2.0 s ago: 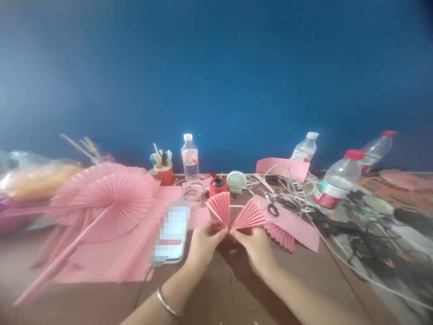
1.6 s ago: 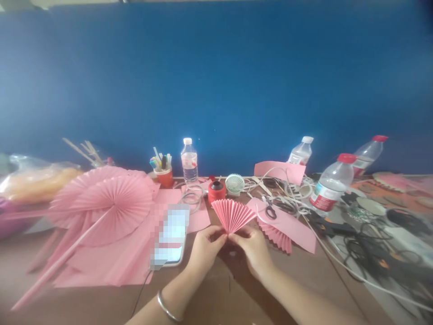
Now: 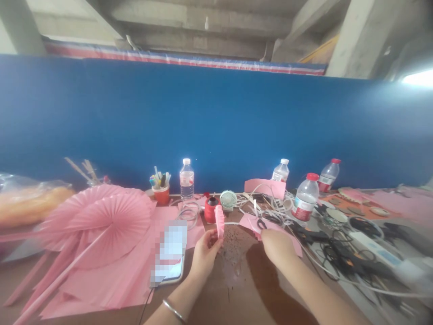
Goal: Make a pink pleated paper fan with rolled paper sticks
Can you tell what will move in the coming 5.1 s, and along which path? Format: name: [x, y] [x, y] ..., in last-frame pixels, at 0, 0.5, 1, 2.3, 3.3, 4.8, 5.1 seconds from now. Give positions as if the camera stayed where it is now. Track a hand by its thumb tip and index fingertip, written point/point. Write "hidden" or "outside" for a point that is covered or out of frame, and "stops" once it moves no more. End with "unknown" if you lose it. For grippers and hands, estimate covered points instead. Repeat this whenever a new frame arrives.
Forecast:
pink pleated paper strip tied in the middle: [219, 222] [218, 229] [224, 244] [255, 263] [265, 263] [253, 277] [253, 277]
pink pleated paper fan segment: [268, 232] [265, 216] [248, 228] [258, 228] stops
roll of double-sided tape: [188, 214] [188, 214] [188, 214] [191, 209] [196, 204] [229, 240] [222, 235]
left hand: [223, 239]/[222, 235] [223, 240]/[221, 232] [225, 246]/[226, 236] [202, 227]/[204, 227] [202, 209]/[203, 210] [226, 237]/[228, 246] [219, 242]/[223, 245]
right hand: [263, 238]/[262, 243] [279, 212]/[274, 211] [246, 220]/[242, 216] [242, 234]/[241, 223] [240, 236]/[235, 233] [292, 192]/[293, 193] [294, 203]/[307, 196]

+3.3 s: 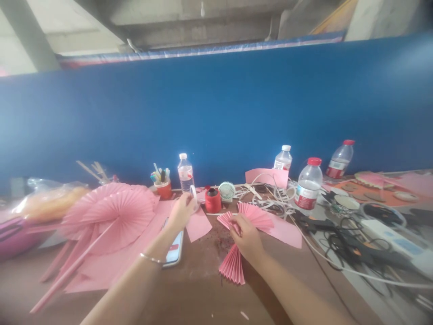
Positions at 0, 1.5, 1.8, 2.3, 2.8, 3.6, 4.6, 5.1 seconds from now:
pink pleated paper strip tied in the middle: [233, 250] [206, 262] [206, 262] [206, 262] [206, 262] [206, 262] [206, 262] [222, 268]
pink pleated paper fan segment: [256, 217] [256, 217] [256, 217] [256, 217] [256, 217] [256, 217] [261, 249] [248, 219]
roll of double-sided tape: [194, 197] [221, 230] [213, 225] [213, 226] [210, 236] hidden [190, 232] [190, 232]
white strip of tape: hidden [247, 206] [248, 208] hidden hidden [316, 231] [274, 196] [298, 222]
left hand: [195, 201]/[197, 202] [216, 227]/[219, 235] [210, 231]/[214, 234] [212, 231]/[213, 231] [210, 234]/[207, 237] [210, 236]/[209, 225] [269, 238]/[271, 227] [236, 214]/[244, 208]
right hand: [233, 226]/[228, 223] [283, 179]/[285, 180] [288, 190]/[302, 183] [218, 229]/[215, 224] [220, 231]/[216, 235] [312, 189]/[319, 179] [278, 152]/[279, 150] [314, 150]/[317, 137]

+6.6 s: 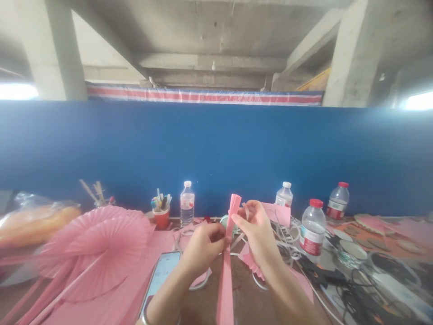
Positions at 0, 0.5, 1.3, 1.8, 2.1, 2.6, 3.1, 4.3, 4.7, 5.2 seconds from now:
pink pleated paper strip tied in the middle: [227, 254] [225, 263] [167, 268] [202, 247] [209, 261] [221, 278] [222, 279] [218, 274] [208, 271] [191, 263]
white strip of tape: [244, 215] [226, 260] [261, 216] [278, 318] [229, 308] [212, 289] [212, 287] [214, 268] [209, 264] [187, 253]
left hand: [228, 239]/[226, 246] [215, 222]/[219, 217] [174, 210]/[175, 200] [195, 211]/[193, 209] [209, 218]/[206, 219] [220, 231]/[214, 222] [221, 236]/[214, 226] [221, 230]/[221, 228] [210, 220]/[211, 223] [180, 208]/[181, 210]
right hand: [235, 214]/[245, 208] [224, 228]/[235, 217] [267, 201]/[269, 201] [254, 250]/[256, 252] [217, 242]/[221, 245] [221, 228]/[229, 234] [224, 227]/[231, 235] [223, 227]/[230, 234] [211, 240]/[220, 236] [201, 243]/[194, 259]

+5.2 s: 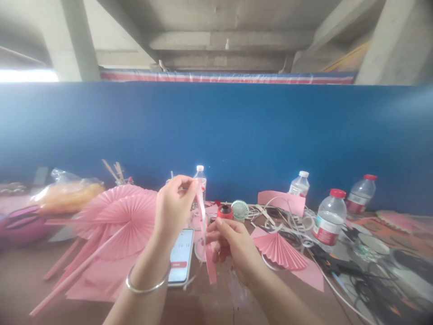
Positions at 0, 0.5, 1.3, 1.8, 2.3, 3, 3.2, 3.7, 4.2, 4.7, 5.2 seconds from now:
pink pleated paper strip tied in the middle: [207, 235] [211, 232] [208, 237] [206, 230] [208, 227] [211, 235] [214, 235] [218, 228] [212, 206] [217, 203] [216, 200]
white strip of tape: [204, 226] [212, 232] [212, 245] [211, 244] [212, 246] [213, 246] [215, 245] [219, 247] [215, 218] [221, 214] [221, 217]
left hand: [197, 184]/[197, 187] [208, 189]/[208, 194] [203, 185]/[201, 189] [205, 186]/[203, 191] [208, 187]/[206, 192] [209, 186]/[208, 191] [214, 187]/[211, 191] [220, 204]/[215, 192] [213, 201]/[212, 206] [218, 205]/[217, 210] [220, 200]/[219, 203]
right hand: [217, 218]/[210, 232] [211, 226]/[215, 244] [209, 229]/[208, 250] [210, 234]/[213, 249] [210, 230]/[215, 248] [210, 229]/[213, 245] [210, 227]/[222, 242] [215, 220]/[222, 230] [215, 225]/[218, 221] [217, 224]/[222, 231] [220, 217]/[219, 227]

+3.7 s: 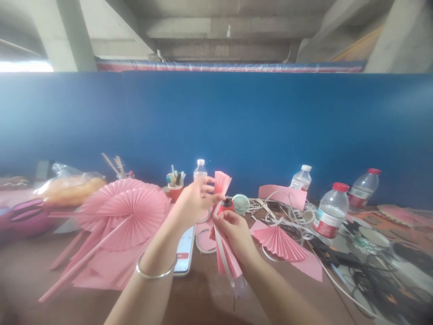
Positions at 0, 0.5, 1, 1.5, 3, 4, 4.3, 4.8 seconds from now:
pink pleated paper strip tied in the middle: [219, 221] [213, 199] [217, 196] [217, 194] [203, 184] [230, 219] [245, 241] [246, 246]
white strip of tape: [220, 239] [215, 211] [222, 207] [221, 210] [208, 193] [221, 250] [254, 270] [257, 266]
left hand: [220, 198]/[215, 186] [214, 195]/[212, 199] [219, 198]/[217, 203] [220, 194]/[220, 197] [207, 178]/[205, 180] [226, 233]/[228, 230] [237, 213]/[237, 210] [230, 199]/[229, 199]
right hand: [216, 214]/[222, 223] [216, 218]/[218, 215] [218, 217]/[222, 225] [221, 210]/[220, 220] [218, 211]/[217, 207] [240, 198]/[236, 197] [242, 198]/[239, 203] [229, 208]/[227, 216]

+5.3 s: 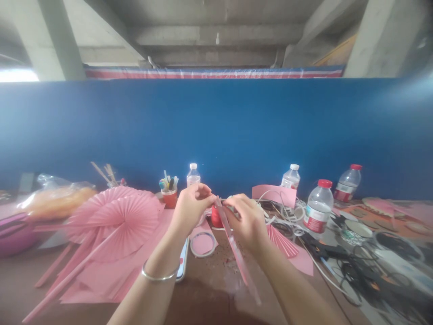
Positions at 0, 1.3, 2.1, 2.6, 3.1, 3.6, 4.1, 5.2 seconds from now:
pink pleated paper strip tied in the middle: [233, 242] [231, 228] [230, 227] [226, 226] [229, 218] [232, 218] [233, 216] [180, 190]
white strip of tape: [238, 255] [237, 236] [236, 232] [230, 232] [232, 220] [235, 220] hidden [264, 193]
left hand: [216, 198]/[212, 194] [228, 201]/[222, 197] [230, 199]/[225, 199] [230, 198]/[225, 199] [231, 202]/[228, 202] [233, 203]/[230, 202] [235, 203]/[232, 200] [144, 185]/[139, 182]
right hand: [225, 207]/[221, 206] [233, 204]/[229, 205] [236, 204]/[231, 205] [236, 202]/[232, 203] [239, 203]/[236, 204] [241, 204]/[237, 206] [241, 203]/[238, 208] [277, 189]/[280, 191]

